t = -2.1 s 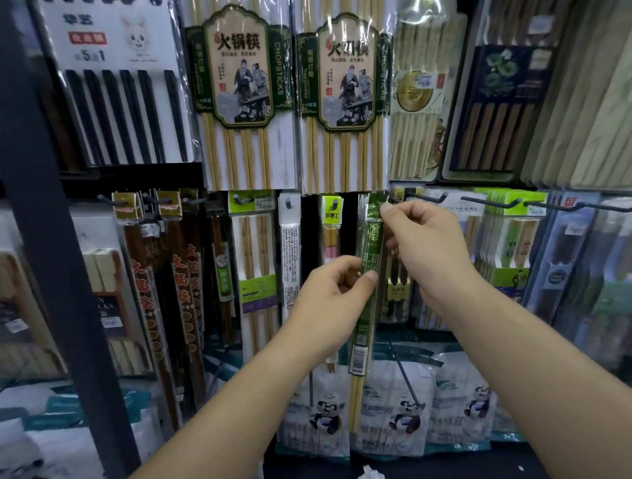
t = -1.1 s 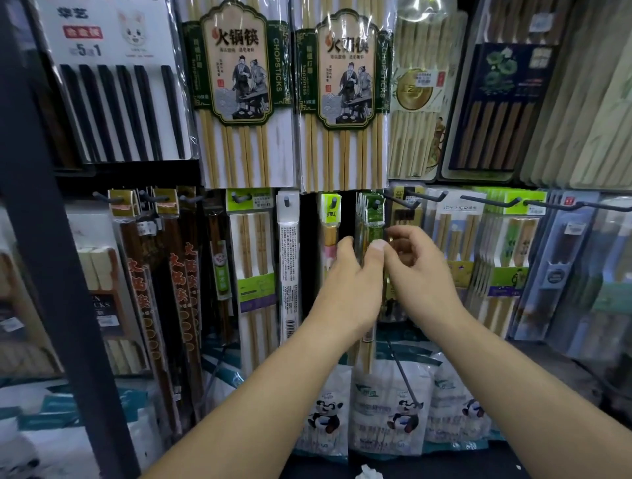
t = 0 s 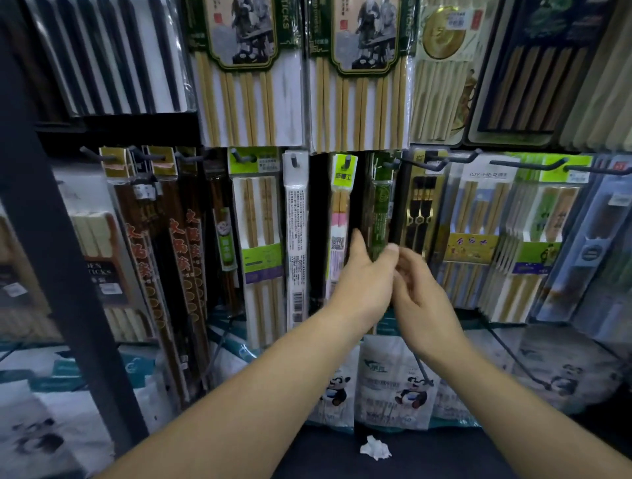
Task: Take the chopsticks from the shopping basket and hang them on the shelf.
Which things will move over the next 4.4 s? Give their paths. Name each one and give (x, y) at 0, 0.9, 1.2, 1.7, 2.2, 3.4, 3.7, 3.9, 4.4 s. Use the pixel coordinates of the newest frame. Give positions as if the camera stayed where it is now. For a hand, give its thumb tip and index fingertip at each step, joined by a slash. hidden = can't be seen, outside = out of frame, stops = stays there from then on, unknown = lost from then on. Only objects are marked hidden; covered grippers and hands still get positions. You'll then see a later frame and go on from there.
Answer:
left hand: (391, 239)/(355, 223) outside outside outside outside outside outside stops
right hand: (391, 268)/(392, 242) outside outside outside outside outside outside outside outside

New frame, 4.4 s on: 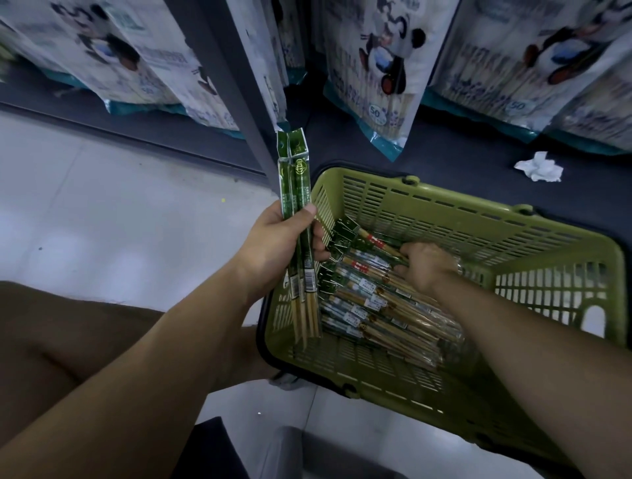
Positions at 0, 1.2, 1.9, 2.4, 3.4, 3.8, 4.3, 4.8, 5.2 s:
green-label chopstick pack: (299, 235) (289, 235) (292, 228) (294, 231) (454, 140) hidden hidden hidden hidden
left hand: (312, 208)/(316, 210) (313, 209)/(311, 214) (315, 205)/(311, 212) (316, 208)/(311, 212) (574, 55)/(546, 90) unknown
right hand: (393, 265)/(401, 258) (392, 270)/(392, 260) (389, 264)/(399, 248) (390, 262)/(393, 250) (510, 151)/(581, 137) unknown

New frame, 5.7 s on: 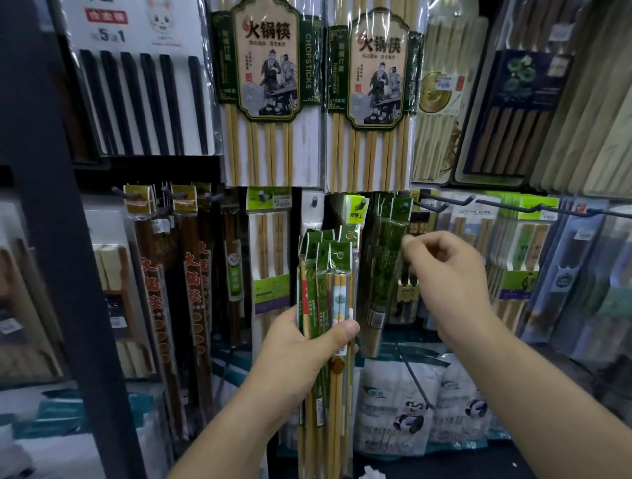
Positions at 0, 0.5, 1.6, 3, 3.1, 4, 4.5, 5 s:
orange-patterned chopstick pack: (338, 358) (374, 327) (410, 302) (378, 283) (378, 283) (378, 283) hidden hidden
blue-patterned chopstick pack: hidden (328, 359) (325, 361) (382, 312) (389, 305) (392, 302) (382, 285) (382, 285)
green-label chopstick pack: (317, 348) (310, 350) (307, 350) (306, 352) stops
left hand: (355, 320)/(345, 307) (344, 315)/(345, 316) (345, 315)/(337, 309) (333, 315)/(333, 321) (331, 318)/(335, 323) (331, 319)/(324, 316) (342, 325)/(340, 319) (338, 316)/(346, 310)
right hand: (407, 234)/(402, 245) (384, 237)/(378, 252) (408, 210)/(400, 234) (409, 219)/(397, 235) (410, 213)/(396, 229) (406, 212)/(405, 236) (331, 273)/(333, 279) (341, 270)/(340, 279)

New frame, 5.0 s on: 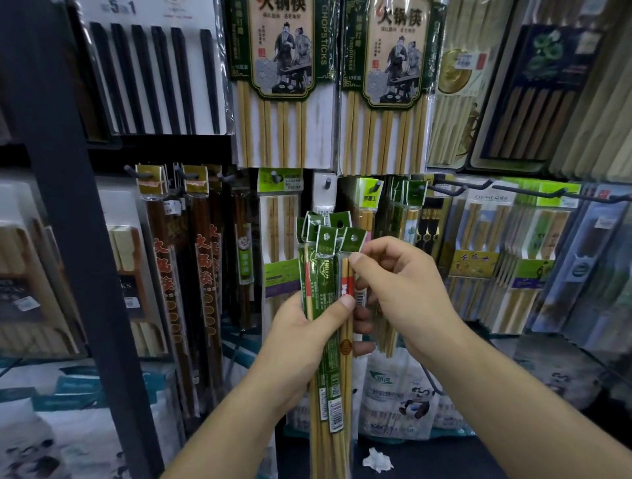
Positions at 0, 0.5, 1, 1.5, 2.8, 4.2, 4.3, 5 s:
red-label chopstick pack: (347, 346) (418, 296) (425, 287) (398, 269) hidden hidden hidden hidden
green-label chopstick pack: hidden (334, 332) (336, 333) (340, 327) (400, 278) (396, 279) (396, 279) hidden
green-label chopstick pack: hidden hidden hidden (327, 342) (329, 343) (411, 292) (412, 289) (399, 267)
left hand: (350, 299)/(359, 294) (341, 299)/(344, 300) (347, 300)/(348, 301) (356, 306)/(353, 299) (333, 290)/(333, 300) (337, 293)/(338, 294) (338, 293)/(339, 295) (346, 295)/(346, 295)
right hand: (354, 254)/(353, 262) (425, 195)/(415, 212) (426, 191)/(416, 207) (372, 235)/(366, 238) (425, 197)/(417, 223) (423, 196)/(420, 218) (421, 197)/(418, 221) (374, 231)/(371, 247)

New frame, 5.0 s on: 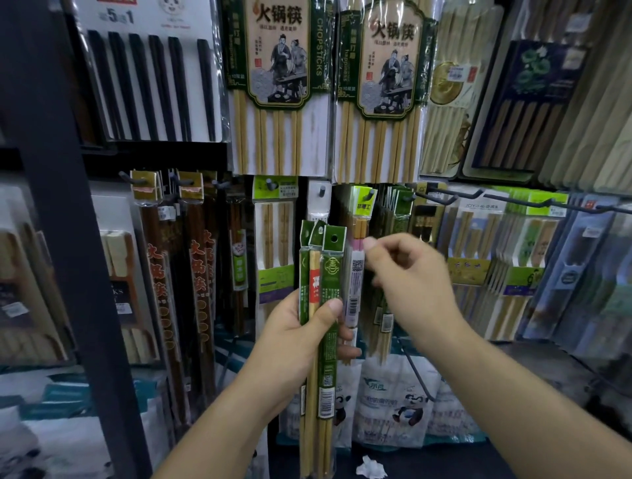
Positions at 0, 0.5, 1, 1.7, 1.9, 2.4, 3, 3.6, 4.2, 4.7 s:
green-label chopstick pack: (329, 348) (336, 352) (393, 290) (390, 279) (394, 274) hidden hidden hidden hidden hidden
green-label chopstick pack: hidden hidden (320, 350) (326, 351) (333, 353) (397, 293) (396, 289) (385, 277) stops
red-label chopstick pack: (312, 341) (317, 342) (307, 345) (309, 347) (315, 348) (304, 345) (314, 341) (325, 338) (398, 296) (397, 294)
left hand: (339, 302)/(339, 302) (345, 305)/(348, 301) (328, 296)/(341, 296) (333, 302)/(351, 307) (338, 305)/(349, 299) (323, 300)/(336, 297) (320, 289)/(331, 292) (334, 297)/(347, 297) (326, 299)/(345, 293) (316, 298)/(318, 305)
right hand: (367, 238)/(365, 255) (358, 254)/(355, 262) (419, 197)/(411, 218) (394, 223)/(391, 240) (350, 253)/(346, 267) (419, 201)/(411, 216) (419, 202)/(412, 223) (349, 252)/(347, 254) (422, 200)/(410, 215) (415, 204)/(406, 226)

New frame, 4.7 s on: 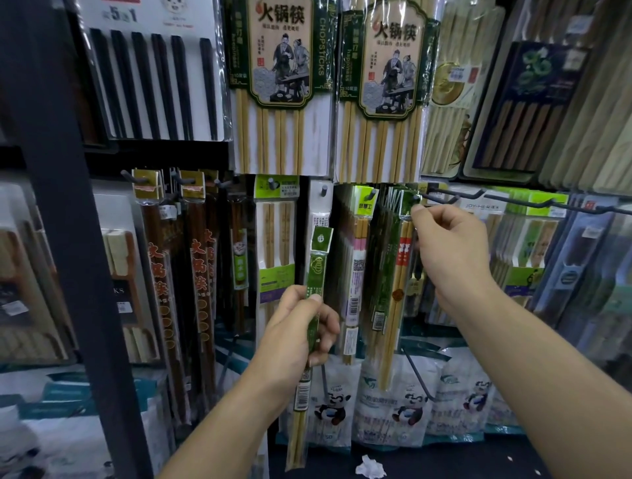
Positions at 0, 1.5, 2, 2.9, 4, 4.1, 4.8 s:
green-label chopstick pack: (308, 344) (400, 300) (396, 283) (389, 274) (386, 258) (386, 258) hidden
left hand: (317, 297)/(320, 305) (403, 277)/(406, 273) (406, 271)/(392, 272) (400, 219)/(375, 209) (346, 398)/(355, 395) (309, 438)/(315, 438) outside
right hand: (416, 204)/(407, 226) (425, 196)/(417, 223) (416, 210)/(415, 220) (392, 252)/(397, 220) (390, 414)/(387, 417) (371, 469)/(370, 477) outside

